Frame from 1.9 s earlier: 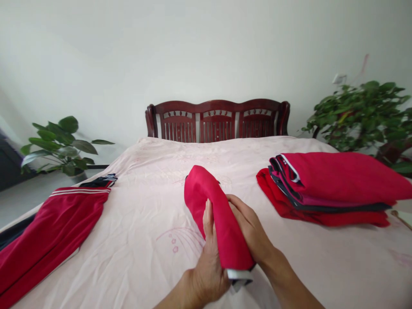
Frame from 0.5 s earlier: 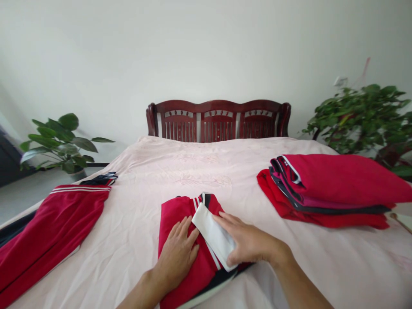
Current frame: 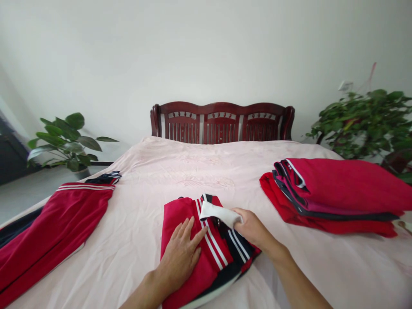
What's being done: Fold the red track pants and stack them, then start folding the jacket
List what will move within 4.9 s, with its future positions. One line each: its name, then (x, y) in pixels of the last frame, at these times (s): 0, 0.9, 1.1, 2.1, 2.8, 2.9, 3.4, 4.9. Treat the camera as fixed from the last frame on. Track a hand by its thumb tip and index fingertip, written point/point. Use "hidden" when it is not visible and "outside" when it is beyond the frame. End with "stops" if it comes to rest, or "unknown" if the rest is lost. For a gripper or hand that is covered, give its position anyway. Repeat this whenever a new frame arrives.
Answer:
folded red track garment with navy and white trim: (203, 245) (195, 244) (195, 244) (196, 243) (205, 243) (205, 244) (206, 244) (212, 243)
left hand: (195, 246)/(207, 227) (185, 232)/(194, 222) (184, 227)/(194, 225) (178, 226)/(164, 209) (186, 241)/(180, 214) (188, 243)/(183, 215) (196, 246)/(189, 217) (191, 239)/(190, 220)
right hand: (234, 224)/(222, 211) (192, 281)/(190, 235) (193, 283)/(189, 237) (188, 269)/(191, 233) (190, 266)/(197, 213) (190, 264)/(195, 214) (195, 255)/(194, 221) (211, 233)/(206, 218)

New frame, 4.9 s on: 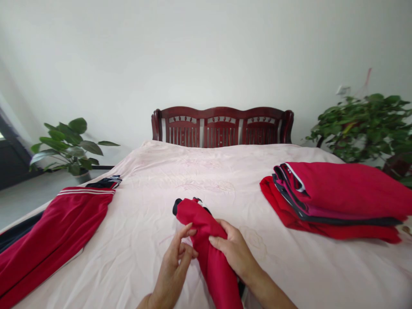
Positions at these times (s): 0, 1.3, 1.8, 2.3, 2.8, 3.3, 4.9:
folded red track garment with navy and white trim: (211, 249) (213, 244) (210, 243) (209, 245) (208, 243) (225, 244) hidden
left hand: (190, 245)/(189, 225) (190, 235)/(207, 233) (187, 237)/(195, 229) (189, 235)/(200, 230) (189, 235)/(199, 228) (185, 237)/(187, 226) (182, 242)/(185, 229)
right hand: (210, 238)/(205, 223) (220, 225)/(214, 214) (219, 227)/(211, 218) (214, 231)/(208, 218) (214, 233)/(210, 219) (226, 225)/(220, 214) unknown

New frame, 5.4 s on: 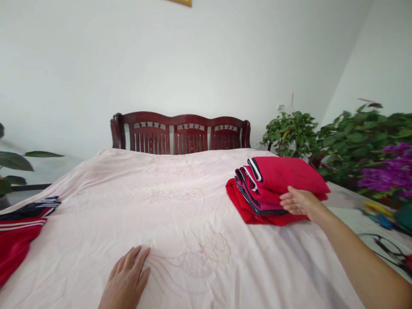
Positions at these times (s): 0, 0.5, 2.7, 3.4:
red, white and navy zip jacket: (14, 244) (14, 244) outside (116, 294)
left hand: (144, 266)/(148, 249) (143, 267)/(147, 250) outside (101, 298)/(109, 274)

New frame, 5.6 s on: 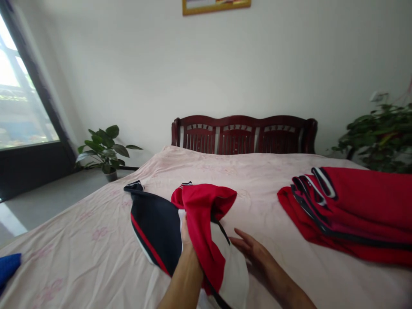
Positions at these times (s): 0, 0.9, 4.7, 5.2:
red, white and navy zip jacket: hidden (233, 238) (204, 218) (203, 233)
right hand: (251, 241)/(236, 230) (284, 233)/(278, 230) (270, 221)/(262, 218) (294, 227)/(285, 228)

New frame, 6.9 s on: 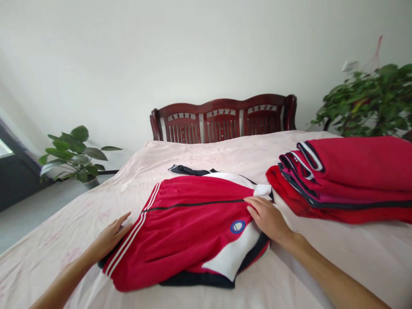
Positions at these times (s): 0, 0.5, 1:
right hand: (249, 207)/(242, 202) (234, 289)/(214, 272) (245, 243)/(238, 242)

